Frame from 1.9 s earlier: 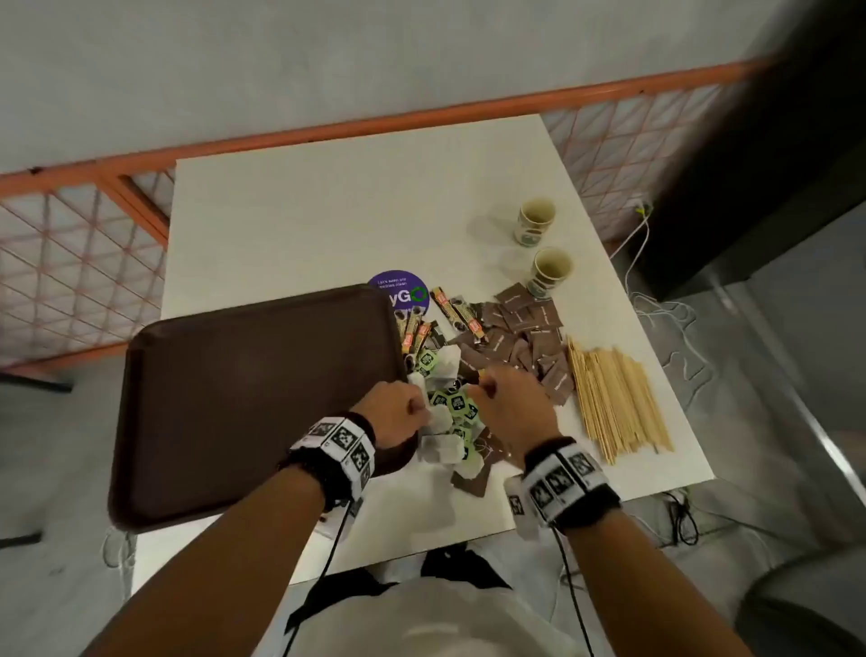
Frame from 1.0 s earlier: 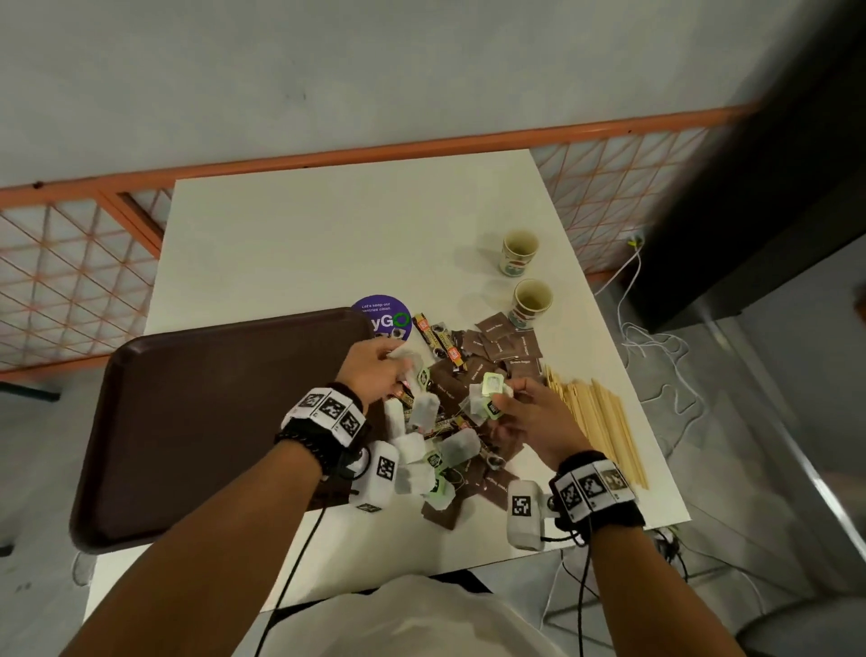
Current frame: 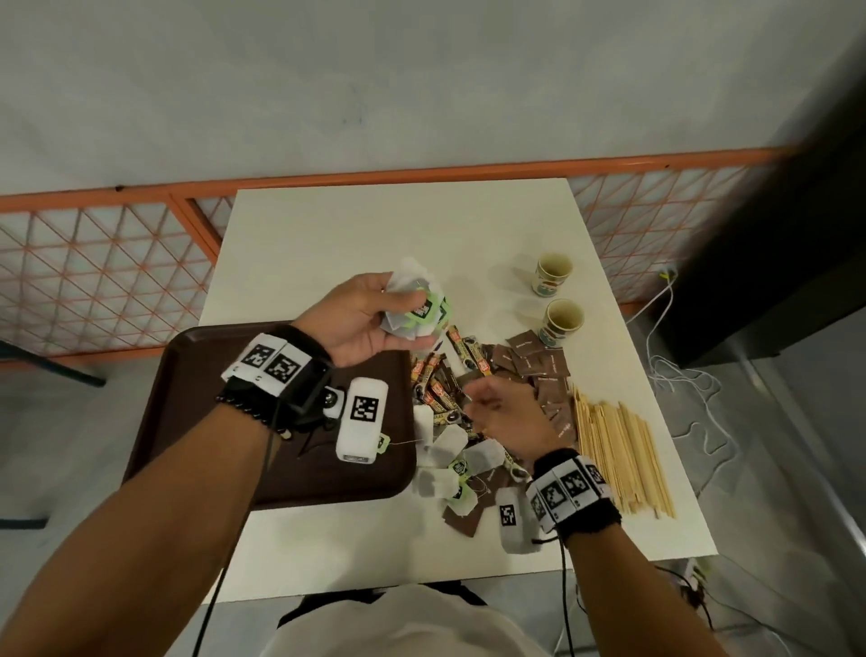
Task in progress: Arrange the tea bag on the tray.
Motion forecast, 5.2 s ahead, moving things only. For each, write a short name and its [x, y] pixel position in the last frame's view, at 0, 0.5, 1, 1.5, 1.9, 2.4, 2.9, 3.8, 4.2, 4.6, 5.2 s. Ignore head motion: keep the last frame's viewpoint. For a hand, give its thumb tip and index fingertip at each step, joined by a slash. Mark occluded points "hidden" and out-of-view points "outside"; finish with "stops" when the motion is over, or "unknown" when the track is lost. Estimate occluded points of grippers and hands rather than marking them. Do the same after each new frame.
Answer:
white tea bag with green tag: hidden [339, 340] [264, 306] [273, 339] [271, 358] [220, 366] [210, 393] [187, 356] stops
bunch of white tea bags: [414, 303] [284, 306] [226, 352] [250, 355] [229, 354] [188, 374] [177, 410] [119, 399] [129, 376] [172, 367] [141, 366]
left hand: [420, 304]/[434, 294] [291, 299]/[309, 286] [232, 355]/[249, 327] [270, 340]/[278, 349] [262, 345]/[263, 349] [220, 356]/[226, 365] [195, 384]/[210, 391] [132, 379]/[135, 385] [140, 362]/[151, 356] [181, 347]/[182, 345] [162, 351]/[195, 351]
right hand: [466, 408]/[463, 396] [344, 353]/[324, 329] [272, 311]/[260, 307] [272, 341]/[272, 344] [294, 361]/[282, 362] [261, 338]/[256, 339] [217, 390]/[220, 392] [191, 359]/[200, 354] [135, 358]/[162, 374] [204, 353]/[202, 355] [184, 240]/[176, 239]

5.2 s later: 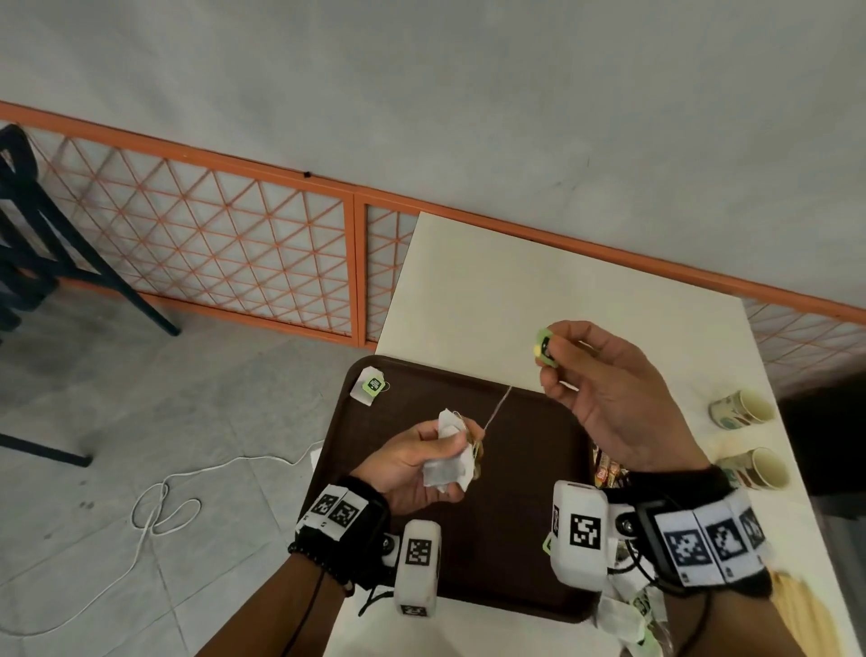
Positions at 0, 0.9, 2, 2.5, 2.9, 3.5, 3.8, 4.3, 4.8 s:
white tea bag with green tag: hidden [551, 425] [614, 544] [469, 444] [419, 461] [388, 422] [393, 389] stops
bunch of white tea bags: [451, 451] [512, 460] [569, 535] [444, 467] [393, 470] [364, 432] [313, 425] [356, 411] [374, 416]
left hand: [475, 440]/[483, 437] [490, 393]/[555, 433] [611, 544]/[613, 541] [472, 452]/[478, 456] [413, 454]/[425, 466] [383, 417]/[387, 429] [324, 396]/[336, 412] [363, 398]/[367, 400] [376, 386]/[396, 392]
right hand: [557, 342]/[547, 337] [730, 311]/[702, 297] [719, 298]/[712, 283] [495, 446]/[493, 433] [435, 454]/[431, 448] [390, 423]/[392, 424] [392, 390]/[401, 394] [394, 383]/[406, 391] [387, 391]/[400, 418]

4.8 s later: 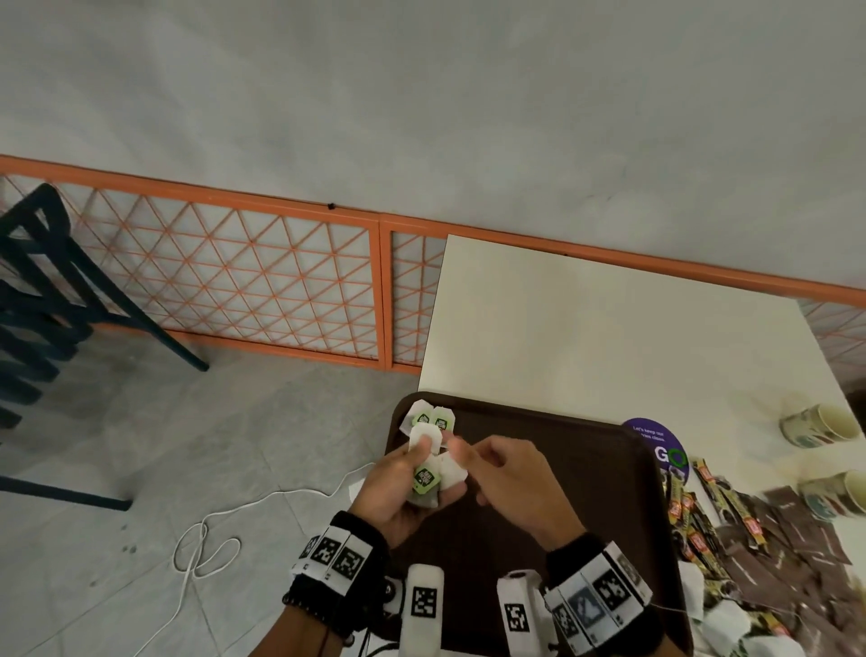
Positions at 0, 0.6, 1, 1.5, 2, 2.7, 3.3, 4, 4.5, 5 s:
white tea bag with green tag: hidden [547, 461] [561, 475] [612, 491] [507, 508] [462, 490] [406, 454] stops
white tea bag with green tag: hidden hidden hidden hidden hidden hidden hidden [382, 463] [451, 527] [436, 524]
white tea bag with green tag: hidden hidden hidden hidden hidden hidden hidden [399, 412] [423, 481] [403, 499]
bunch of white tea bags: [433, 467] [479, 478] [508, 492] [468, 487] [468, 480] [373, 498] [357, 470] hidden hidden hidden
left hand: [433, 434]/[453, 439] [471, 443]/[502, 459] [532, 471]/[548, 471] [487, 485]/[499, 454] [505, 494]/[501, 492] [399, 480]/[399, 505] [376, 459]/[381, 478] [403, 425]/[422, 433] [447, 504]/[444, 488] [430, 511]/[437, 498]
right hand: [449, 444]/[463, 470] [556, 444]/[563, 455] [559, 463]/[557, 462] [617, 473]/[604, 447] [513, 490]/[506, 474] [458, 477]/[460, 481] [416, 453]/[429, 444] [450, 488]/[431, 504] [527, 485]/[517, 478] [442, 519]/[447, 505]

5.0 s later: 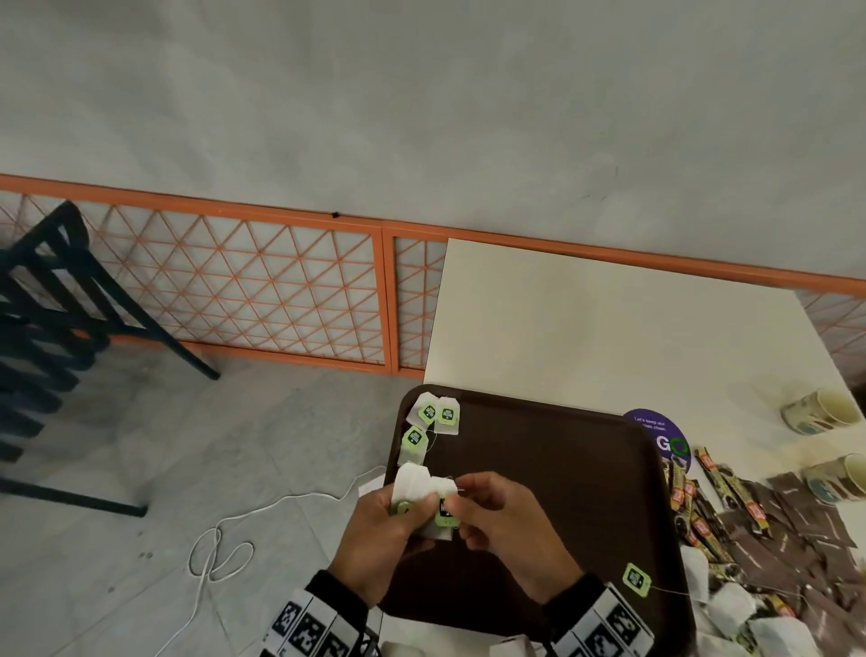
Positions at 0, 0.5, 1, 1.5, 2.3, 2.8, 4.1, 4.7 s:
white tea bag with green tag: [441, 507] [436, 454] stops
white tea bag with green tag: [410, 485] [372, 433] [412, 418] [399, 416] [429, 446] [472, 462] [403, 486] [407, 484]
left hand: [436, 496]/[442, 484] [392, 438]/[378, 444] [411, 415]/[421, 405] [409, 411]/[406, 409] [435, 461]/[457, 424] [470, 481]/[461, 470] [386, 492]/[382, 489] [385, 503]/[385, 495]
right hand: [447, 502]/[452, 491] [435, 453]/[444, 452] [446, 412]/[462, 416] [449, 410]/[460, 418] [434, 417]/[429, 417] [472, 448]/[474, 467] [401, 491]/[414, 493] [701, 609]/[711, 613]

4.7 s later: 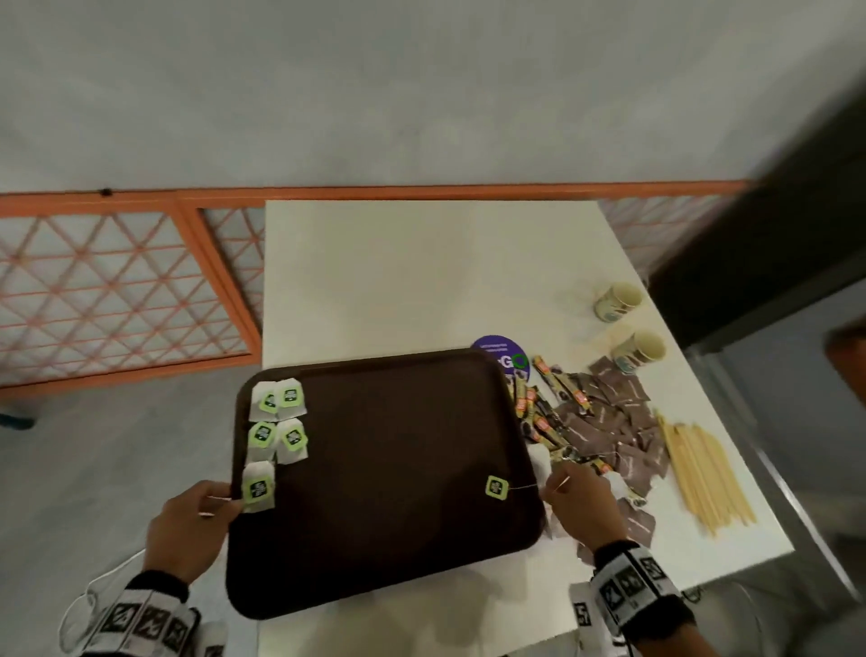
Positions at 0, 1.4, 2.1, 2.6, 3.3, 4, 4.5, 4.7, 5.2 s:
white tea bag with green tag: hidden hidden hidden hidden hidden hidden [575, 528] [581, 535] [637, 463]
bunch of white tea bags: hidden [562, 477] [553, 495] [600, 386] [532, 366] [521, 460] [514, 387] [519, 349] [515, 406]
left hand: [240, 509]/[236, 502] [604, 448]/[600, 450] [586, 477]/[578, 479] [677, 391]/[684, 385] [610, 359]/[631, 356] [576, 407]/[591, 427] [632, 403]/[599, 387] [627, 369]/[628, 354] [593, 402]/[607, 405]
right hand: [544, 493]/[550, 493] [619, 479]/[623, 462] [625, 480]/[635, 484] [618, 499]/[614, 507] [577, 510]/[578, 511] [547, 494]/[549, 419] [583, 546]/[566, 495] [592, 534]/[591, 521] [652, 461]/[646, 462]

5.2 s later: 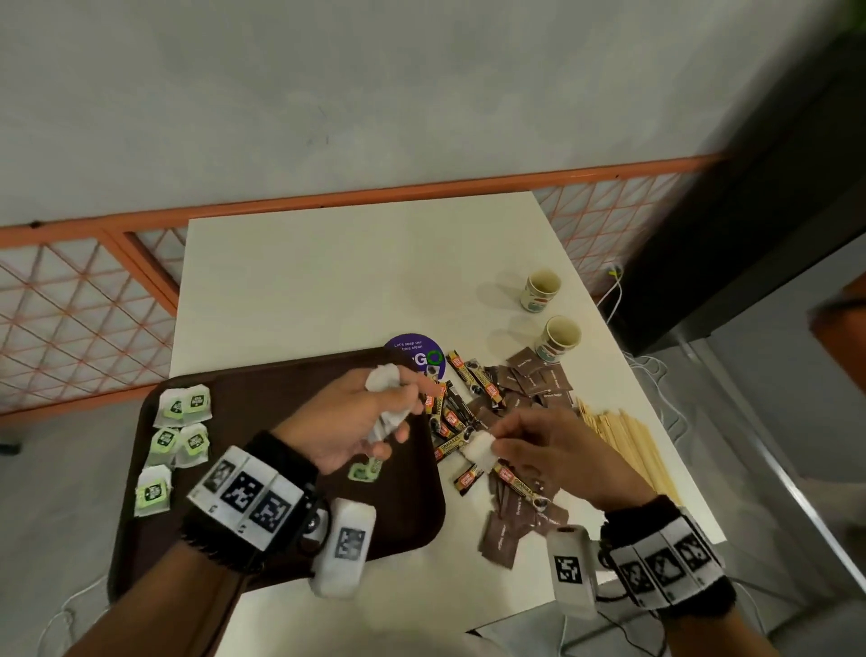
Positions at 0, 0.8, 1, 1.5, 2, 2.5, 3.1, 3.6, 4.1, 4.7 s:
white tea bag with green tag: [480, 451] [380, 499] [381, 503] [294, 414] [253, 399] [118, 485] [177, 523] [143, 534] [184, 478] hidden
bunch of white tea bags: [386, 401] [158, 415] [105, 425] [226, 518] [189, 398] [20, 456] [127, 515] [88, 536] [99, 532] outside
left hand: [419, 390]/[439, 393] [196, 379]/[213, 391] [153, 394]/[173, 385] [269, 471]/[269, 514] [241, 388]/[245, 394] [104, 467]/[158, 418] [175, 508]/[169, 521] [128, 515]/[138, 526] [129, 518]/[137, 515] outside
right hand: [496, 449]/[490, 449] [381, 502]/[372, 473] [382, 510]/[374, 480] [294, 393]/[285, 390] [284, 381]/[278, 366] [252, 434]/[241, 459] [180, 505]/[180, 504] [157, 536]/[156, 534] [178, 489]/[198, 480] [52, 586]/[5, 590]

